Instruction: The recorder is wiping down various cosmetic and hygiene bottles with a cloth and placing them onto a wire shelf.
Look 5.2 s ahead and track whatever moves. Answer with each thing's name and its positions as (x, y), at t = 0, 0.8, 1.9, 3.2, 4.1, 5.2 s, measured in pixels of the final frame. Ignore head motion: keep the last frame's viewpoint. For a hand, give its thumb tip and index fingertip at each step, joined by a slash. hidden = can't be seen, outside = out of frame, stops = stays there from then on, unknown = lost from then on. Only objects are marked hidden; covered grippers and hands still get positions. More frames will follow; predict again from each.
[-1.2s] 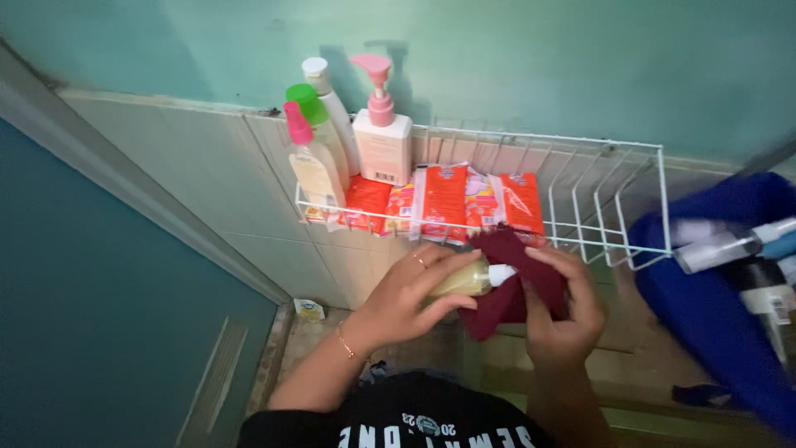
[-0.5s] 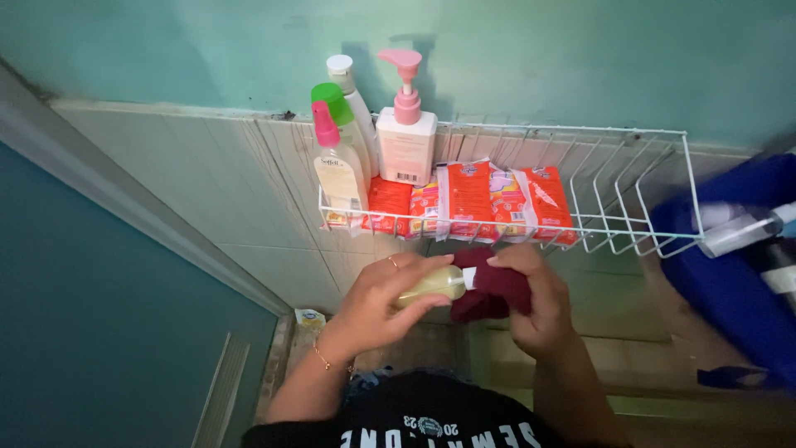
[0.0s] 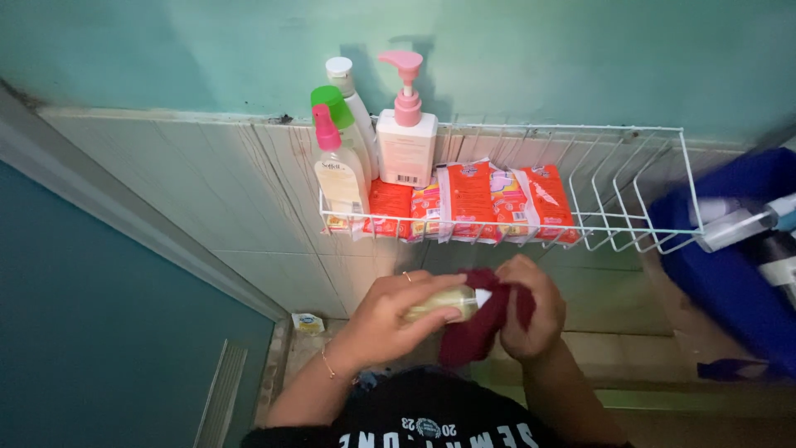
small pale yellow bottle with white cap: (448, 304) (441, 312) (467, 286) (563, 253) (567, 261) (557, 262)
maroon cloth: (483, 320) (478, 322) (507, 299) (590, 263) (591, 276) (580, 272)
left hand: (452, 316)/(461, 277) (447, 334)/(448, 286) (476, 293)/(465, 274) (573, 282)/(546, 250) (575, 293)/(558, 258) (570, 287)/(546, 254)
right hand: (511, 283)/(506, 275) (500, 294)/(495, 284) (527, 269)/(523, 264) (617, 247)/(620, 227) (617, 254)/(617, 241) (604, 244)/(606, 230)

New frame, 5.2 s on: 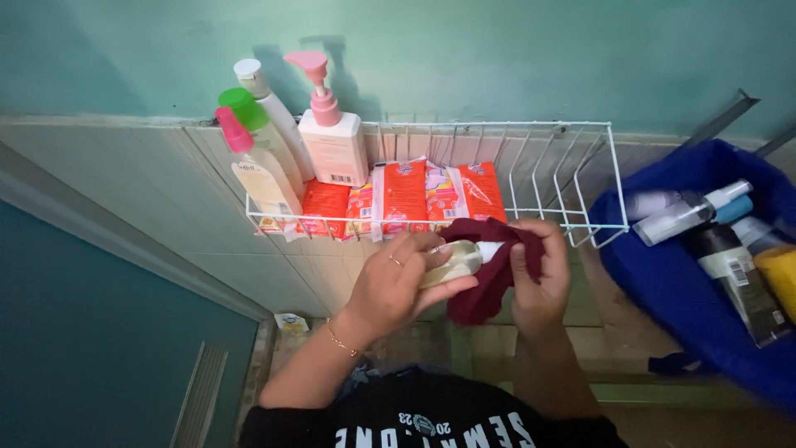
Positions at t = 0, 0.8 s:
right hand: (514, 242)/(517, 228) (507, 260)/(518, 233)

